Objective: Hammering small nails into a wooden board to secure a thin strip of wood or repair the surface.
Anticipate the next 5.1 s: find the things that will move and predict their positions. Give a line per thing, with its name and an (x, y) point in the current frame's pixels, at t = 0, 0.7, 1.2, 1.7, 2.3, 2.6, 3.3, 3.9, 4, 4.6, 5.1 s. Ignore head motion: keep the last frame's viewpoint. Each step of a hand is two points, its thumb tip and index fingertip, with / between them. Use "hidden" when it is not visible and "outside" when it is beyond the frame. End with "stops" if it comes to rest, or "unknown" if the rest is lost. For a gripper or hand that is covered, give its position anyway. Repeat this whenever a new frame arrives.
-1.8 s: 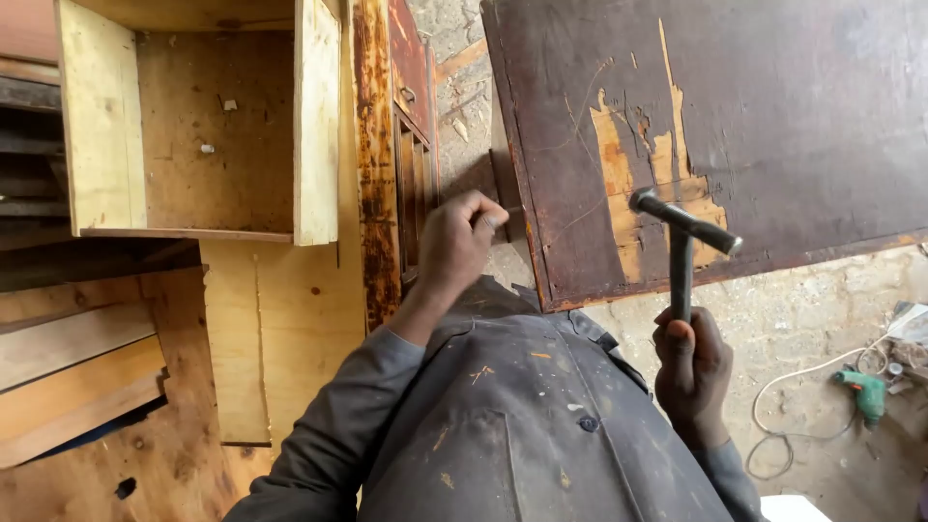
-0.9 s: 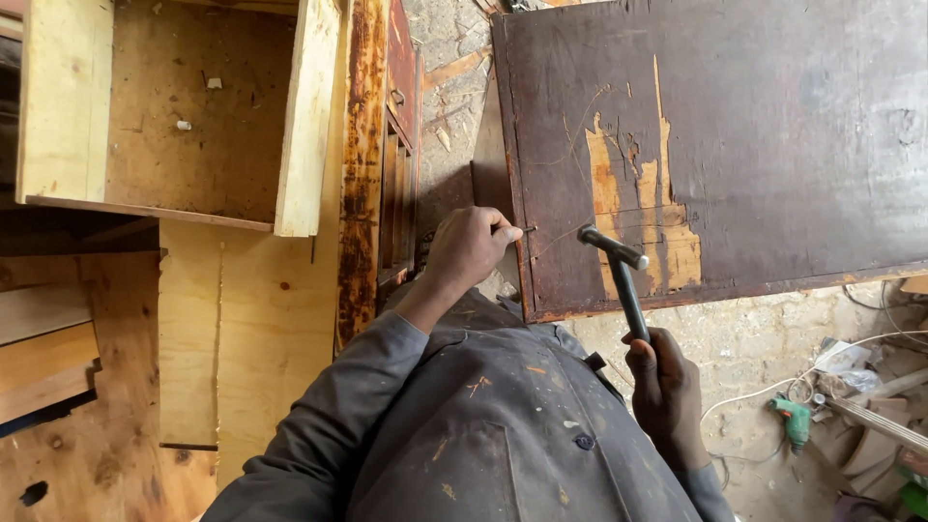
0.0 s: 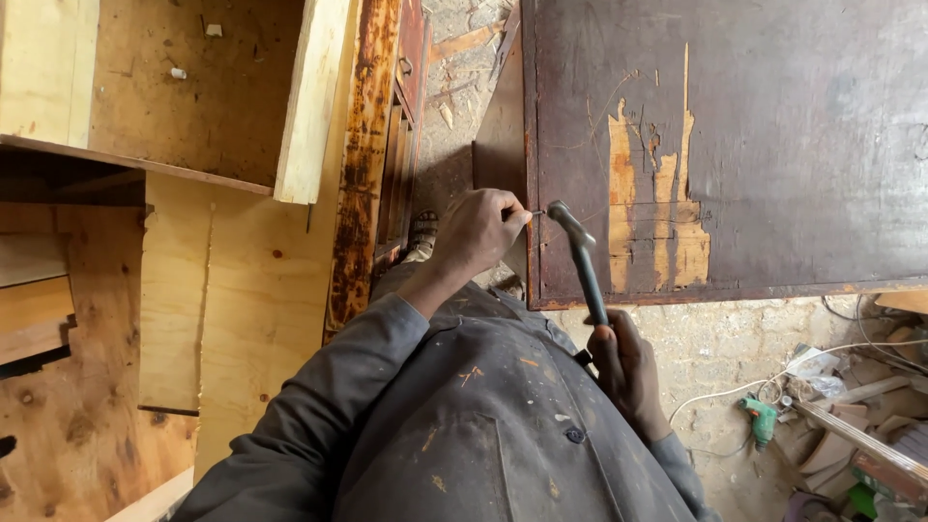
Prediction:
metal hammer: (586, 270) (620, 244) (634, 278) (692, 305) (650, 261) (646, 259) (613, 228) (602, 211) (635, 208) (650, 216) (629, 207)
steel nail: (535, 213) (535, 210) (538, 211) (542, 209) (524, 198) (528, 198) (539, 174) (535, 176) (536, 175) (523, 134) (528, 111)
left hand: (524, 219)/(522, 231) (522, 214)/(523, 225) (526, 213)/(507, 232) (532, 212)/(532, 223) (513, 202)/(516, 209) (518, 200)/(519, 206) (526, 179)/(528, 187) (520, 180)/(523, 183) (520, 179)/(524, 183) (511, 141)/(514, 141) (514, 114)/(517, 125)
right hand: (603, 325)/(588, 323) (625, 307)/(609, 332) (638, 339)/(616, 358) (640, 325)/(613, 354) (651, 326)/(625, 345) (651, 321)/(628, 341) (616, 299)/(592, 315) (610, 272)/(608, 297) (629, 279)/(619, 305) (641, 282)/(614, 307) (617, 269)/(596, 300)

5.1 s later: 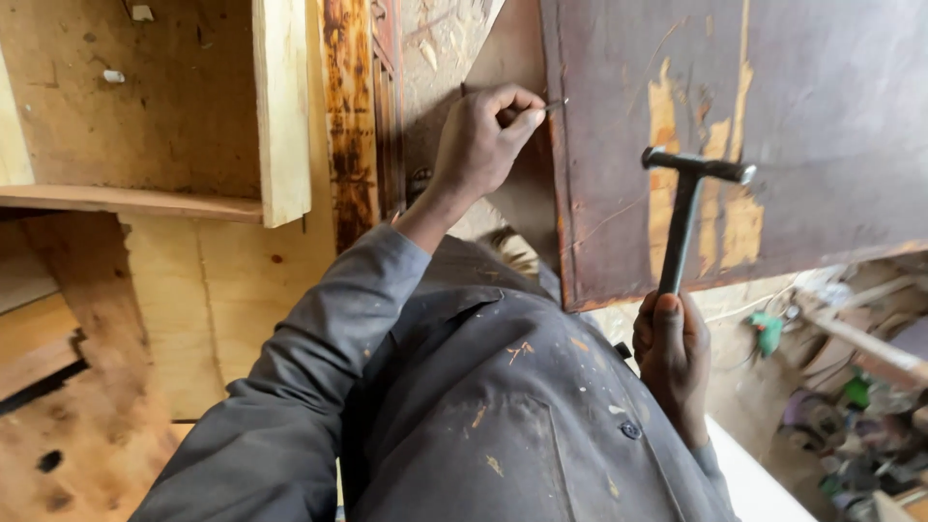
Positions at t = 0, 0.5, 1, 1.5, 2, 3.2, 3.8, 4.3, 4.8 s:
metal hammer: (683, 216) (773, 184) (713, 166) (673, 110) (801, 141) (706, 147) (705, 138) (666, 90) outside
steel nail: (555, 104) (561, 86) (560, 59) (558, 59) (559, 57) outside hidden hidden outside
left hand: (538, 110)/(542, 122) (549, 98)/(547, 101) (550, 64)/(545, 70) (546, 63)/(543, 75) (546, 66)/(530, 88) outside/(539, 16) outside unknown
right hand: (672, 292)/(645, 321) (772, 262)/(740, 290) (725, 243)/(697, 274) (683, 210)/(654, 231) (680, 260)/(672, 237) (696, 230)/(665, 257) (694, 219)/(664, 247) (674, 171)/(643, 208) (675, 62)/(654, 107)

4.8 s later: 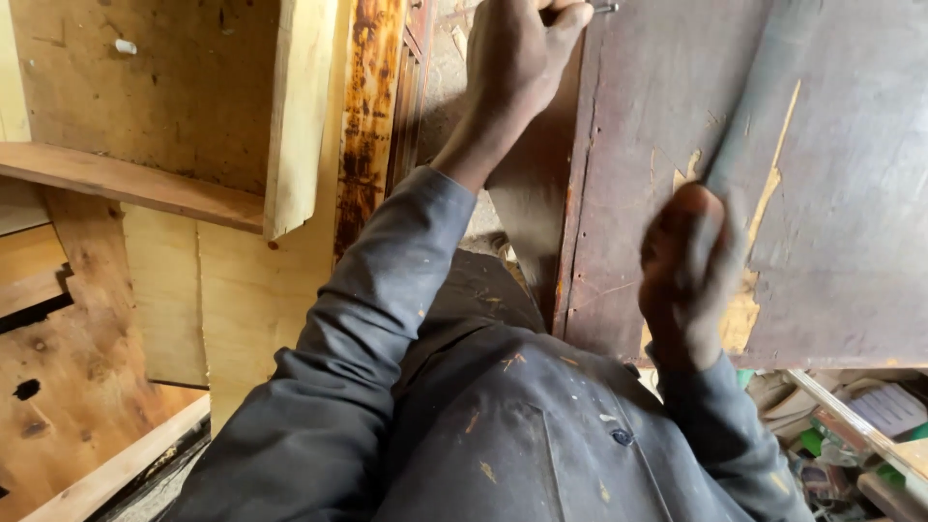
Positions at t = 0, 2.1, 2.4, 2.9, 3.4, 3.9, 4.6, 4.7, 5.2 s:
metal hammer: (764, 87) (778, 191) (770, 158) (747, 66) (840, 88) (874, 277) outside (922, 429) outside
steel nail: (603, 9) hidden hidden hidden hidden outside (634, 346) (630, 367) (623, 393)
right hand: (704, 198)/(674, 230) (730, 281)/(681, 289) (732, 257)/(687, 268) (724, 172)/(686, 206) (779, 179)/(733, 218) (794, 341)/(740, 338) (850, 452)/(790, 420) (822, 467)/(764, 434) outside/(813, 492)

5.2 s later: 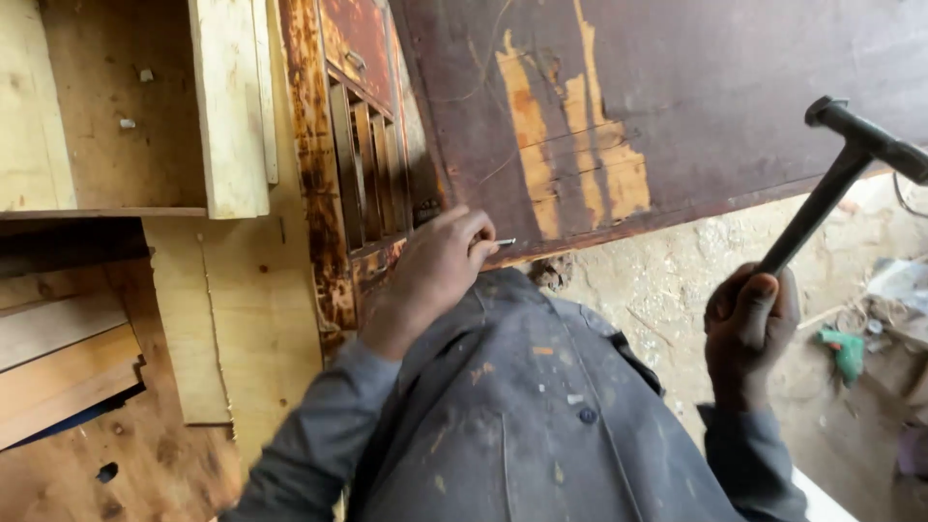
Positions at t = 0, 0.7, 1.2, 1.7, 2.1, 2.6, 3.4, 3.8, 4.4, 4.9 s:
metal hammer: (826, 191) (847, 224) (901, 259) (880, 277) (822, 270) (749, 252) (743, 252) (825, 259) (824, 242) (783, 228)
steel nail: (503, 242) (599, 265) (664, 235) (706, 213) (709, 204) (701, 204) (700, 209) (701, 215) (602, 225) (612, 222)
left hand: (494, 239)/(487, 239) (593, 271)/(586, 273) (649, 234)/(645, 233) (691, 203)/(684, 208) (691, 200)/(685, 202) (690, 204)/(683, 206) (685, 204)/(680, 208) (688, 223)/(683, 217) (583, 224)/(578, 225) (605, 221)/(592, 224)
right hand: (771, 275)/(734, 288) (825, 295)/(778, 319) (852, 323)/(797, 338) (841, 341)/(801, 353) (804, 340)/(773, 358) (754, 328)/(730, 349) (749, 336)/(742, 359) (802, 333)/(766, 362) (804, 312)/(766, 332) (772, 299)/(738, 326)

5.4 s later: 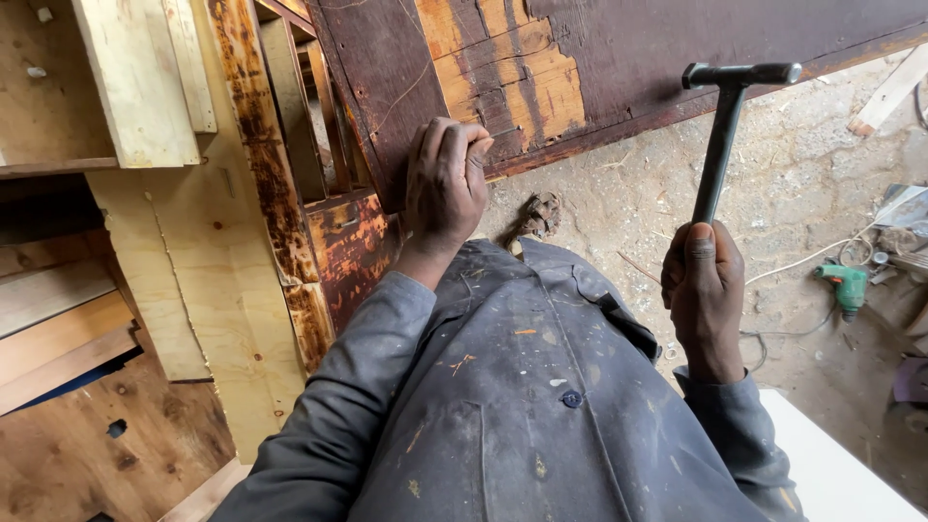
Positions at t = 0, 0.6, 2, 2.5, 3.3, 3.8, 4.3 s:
metal hammer: (721, 139) (792, 168) (753, 165) (717, 150) outside outside outside
steel nail: (505, 133) (521, 144) (508, 144) (505, 134) (650, 87) (814, 62) (754, 67)
left hand: (489, 137)/(483, 143) (503, 140)/(496, 149) (496, 142)/(486, 150) (486, 140)/(481, 146) (602, 108)/(624, 102) (781, 63)/(793, 72) (735, 71)/(731, 74)
right hand: (705, 221)/(673, 254) (759, 246)/(728, 275) (690, 264)/(673, 271) (694, 250)/(673, 278) outside outside outside

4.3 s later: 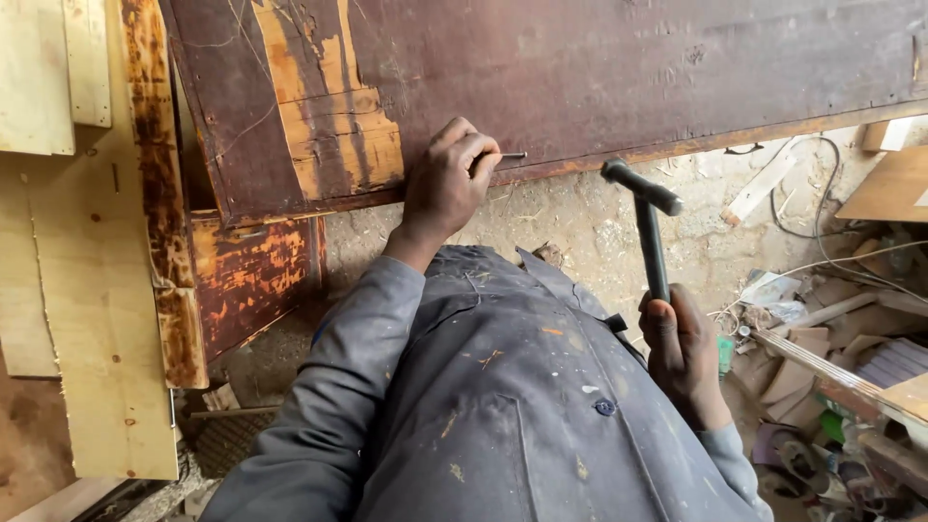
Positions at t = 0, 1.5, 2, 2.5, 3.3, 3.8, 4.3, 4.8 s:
metal hammer: (650, 235) (636, 203) (700, 217) (715, 215) (658, 201) (675, 201) (668, 178) (653, 183)
steel nail: (512, 155) (512, 167) (521, 170) (583, 150) (588, 149) (588, 151) (591, 139) (586, 156)
left hand: (499, 155)/(495, 157) (495, 160)/(490, 162) (501, 173)/(501, 173) (572, 149)/(564, 154) (574, 149)/(567, 153) (571, 146)/(567, 153) (569, 142)/(564, 152) (571, 155)/(566, 157)
right hand: (662, 300)/(644, 312) (638, 268)/(630, 302) (679, 291)/(649, 328) (694, 293)/(660, 326) (657, 271)/(637, 296) (667, 294)/(664, 305) (661, 263)/(651, 288) (656, 263)/(648, 292)

